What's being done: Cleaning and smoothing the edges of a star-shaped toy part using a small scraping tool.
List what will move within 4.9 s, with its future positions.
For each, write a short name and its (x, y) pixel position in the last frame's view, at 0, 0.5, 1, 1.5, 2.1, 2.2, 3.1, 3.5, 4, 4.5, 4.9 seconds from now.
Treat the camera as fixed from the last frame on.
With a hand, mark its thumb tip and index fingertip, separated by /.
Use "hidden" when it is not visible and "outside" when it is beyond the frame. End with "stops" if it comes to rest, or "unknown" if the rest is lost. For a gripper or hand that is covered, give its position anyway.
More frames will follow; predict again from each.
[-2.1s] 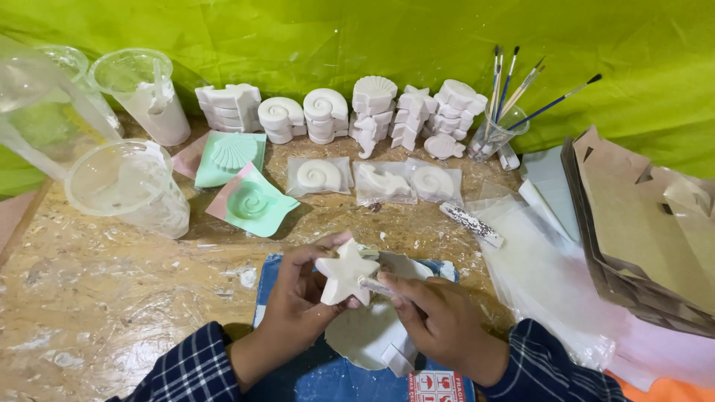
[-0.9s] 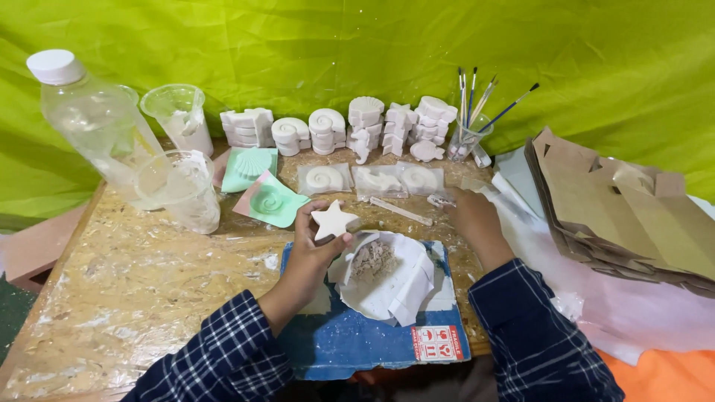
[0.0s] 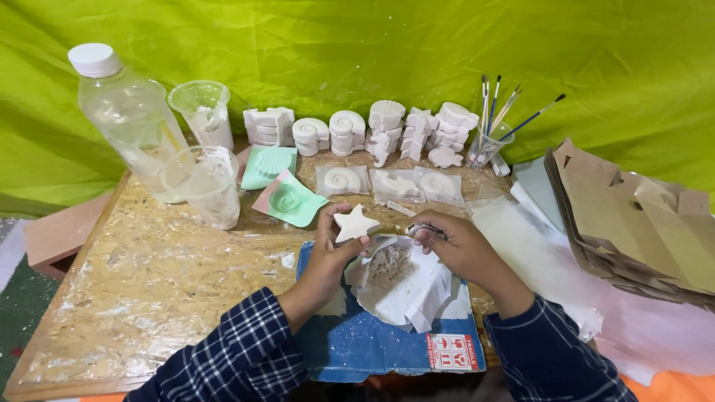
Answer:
white plaster star: (355, 224) (357, 222) (359, 223) (360, 224) (360, 224) (360, 224) (361, 226) (360, 225) (362, 227) (378, 233) (389, 251)
plaster-speckled metal scraping tool: (427, 230) (410, 254) (411, 263) (419, 251) (423, 265) (423, 266) (424, 257) (423, 249) (428, 250) (425, 240) (428, 242)
left hand: (361, 238)/(343, 208) (365, 236)/(349, 206) (365, 237)/(351, 207) (367, 237)/(353, 206) (370, 237)/(354, 206) (369, 237)/(354, 206) (366, 239)/(353, 208) (367, 240)/(354, 208) (369, 242)/(355, 208) (380, 249)/(368, 208) (392, 270)/(382, 230)
right hand: (418, 226)/(407, 229) (406, 264)/(395, 242) (405, 271)/(395, 254) (409, 261)/(402, 241) (411, 268)/(419, 265) (403, 282)/(420, 266) (410, 263)/(417, 254) (409, 259)/(413, 243) (416, 254)/(419, 242) (424, 247)/(410, 227) (421, 248)/(416, 221)

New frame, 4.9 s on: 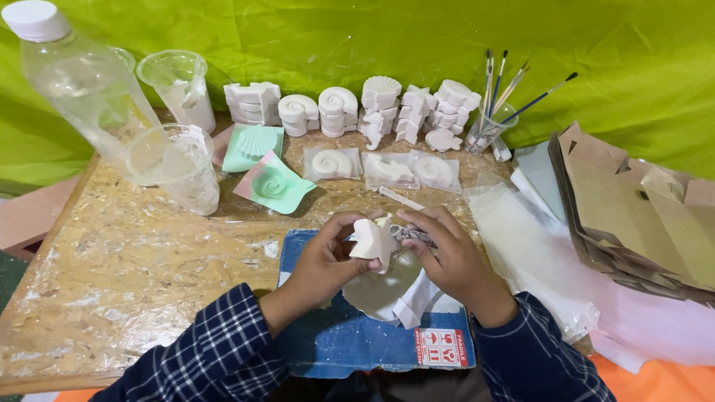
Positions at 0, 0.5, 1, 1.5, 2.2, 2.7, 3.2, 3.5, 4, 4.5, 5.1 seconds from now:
white plaster star: (374, 243) (373, 243) (375, 248) (377, 250) (379, 259) stops
plaster-speckled metal scraping tool: (413, 236) (398, 254) (400, 254) (420, 247) (417, 256) (418, 252) (399, 269) (400, 263) (398, 271) (399, 270) (407, 256)
left hand: (377, 264)/(367, 221) (376, 264)/(367, 223) (379, 270)/(371, 227) (380, 274)/(373, 233) (384, 282)/(382, 240) (385, 283)/(382, 241) (386, 281)/(381, 239) (386, 279)/(380, 235) (388, 281)/(384, 240) (389, 279)/(387, 240) (388, 281)/(391, 234)
right hand: (407, 241)/(402, 212) (396, 254)/(391, 240) (404, 257)/(401, 244) (410, 250)/(416, 233) (410, 261)/(419, 241) (411, 255)/(422, 240) (402, 272)/(404, 256) (401, 265)/(407, 254) (399, 276)/(403, 258) (401, 271)/(402, 256) (412, 260)/(412, 244)

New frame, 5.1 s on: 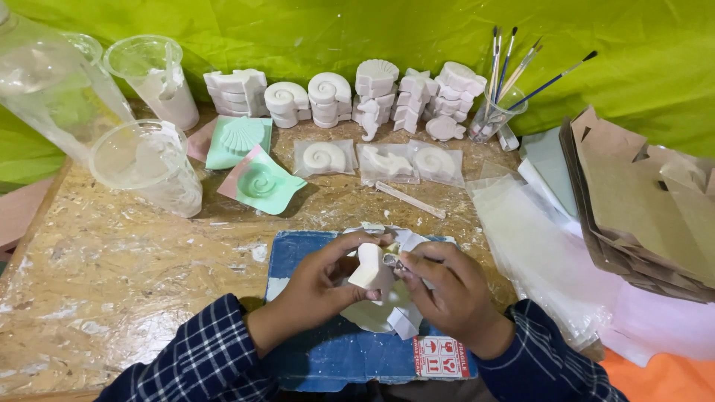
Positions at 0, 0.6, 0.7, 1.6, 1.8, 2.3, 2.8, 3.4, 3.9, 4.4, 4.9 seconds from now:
white plaster star: (372, 268) (372, 260) (372, 261) (370, 248) (371, 256) (374, 258) (369, 253) (373, 257) (372, 260) (375, 267) (374, 266)
plaster-speckled metal scraping tool: (401, 266) (383, 291) (387, 281) (389, 280) (403, 269) (387, 291) (394, 269) (384, 287) (398, 264) (410, 256) (404, 268)
left hand: (379, 295)/(384, 243) (378, 289)/(367, 247) (383, 293)/(368, 246) (372, 277)/(369, 227) (377, 287)/(372, 236) (371, 279)/(369, 245) (366, 275)/(364, 240) (366, 273)/(368, 240) (365, 274)/(368, 242) (365, 278)/(373, 248) (368, 280)/(374, 250)
right hand: (407, 270)/(406, 253) (386, 295)/(389, 278) (389, 287)/(394, 271) (388, 288)/(391, 268) (396, 275)/(401, 257) (388, 296)/(390, 278) (393, 278)/(399, 262) (382, 293)/(388, 276) (390, 272)/(399, 256) (401, 261)/(408, 245) (395, 274)/(401, 256)

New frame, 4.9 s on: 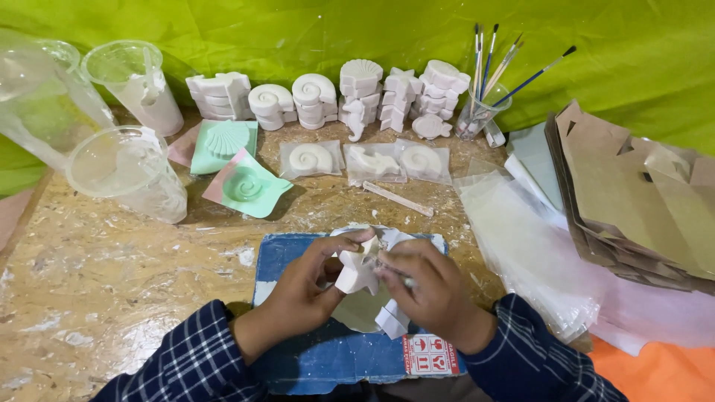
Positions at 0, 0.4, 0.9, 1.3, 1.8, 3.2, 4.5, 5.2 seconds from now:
left hand: (353, 280)/(357, 251) (346, 277)/(352, 248) (350, 279)/(354, 248) (351, 285)/(363, 252) (350, 280)/(356, 247) (350, 278)/(358, 246) (345, 280)/(354, 249) (346, 274)/(347, 240)

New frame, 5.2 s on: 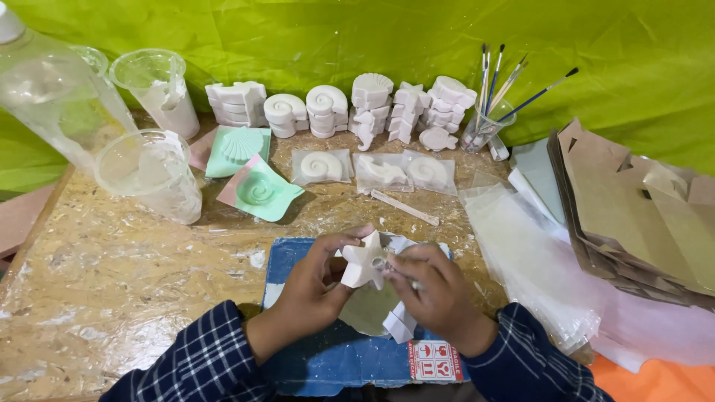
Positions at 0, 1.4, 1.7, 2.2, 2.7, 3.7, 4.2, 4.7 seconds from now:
white plaster star: (364, 261) (355, 244) (358, 252) stops
plaster-speckled metal scraping tool: (390, 268) (391, 269) (395, 267) (398, 265) (396, 266) (396, 259) (392, 257) (395, 249)
left hand: (357, 277)/(360, 244) (355, 265)/(350, 229) (358, 271)/(352, 238) (353, 268)/(348, 240) (354, 268)/(350, 239) stops
right hand: (386, 275)/(395, 260) (378, 273)/(383, 256) (384, 265)/(383, 250) (386, 262)/(388, 247) (383, 272)/(388, 256) (383, 262)/(393, 251) (379, 264)/(390, 257) (386, 253)/(395, 246)

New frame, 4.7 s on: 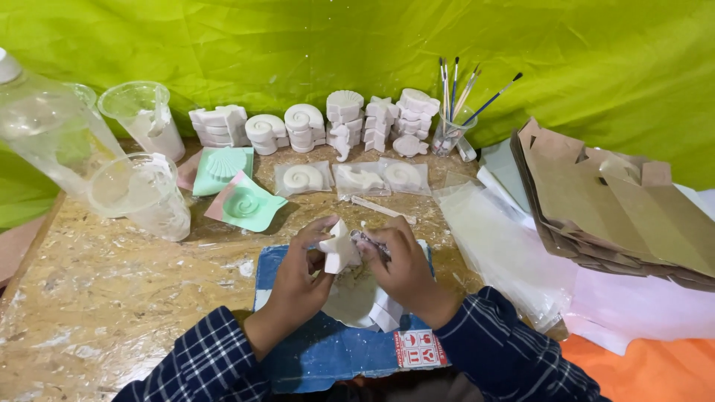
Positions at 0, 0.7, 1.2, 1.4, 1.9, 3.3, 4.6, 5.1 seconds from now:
white plaster star: (340, 247) (338, 248) (336, 237) (334, 236) (339, 243) (343, 256) stops
plaster-speckled metal scraping tool: (372, 243) (364, 260) (396, 210) (384, 221) (366, 231) (366, 244) (359, 265) (362, 251)
left hand: (339, 264)/(332, 237) (337, 266)/(332, 241) (339, 259)/(326, 226) (334, 252)/(323, 221) (341, 258)/(331, 219) (352, 276)/(341, 236) (354, 282)/(346, 242) (356, 279)/(346, 242)
right hand: (363, 248)/(372, 241) (357, 261)/(360, 254) (386, 206)/(391, 196) (373, 221)/(374, 203) (368, 232)/(358, 214) (365, 248)/(362, 236) (361, 266)/(355, 250) (365, 252)/(360, 238)

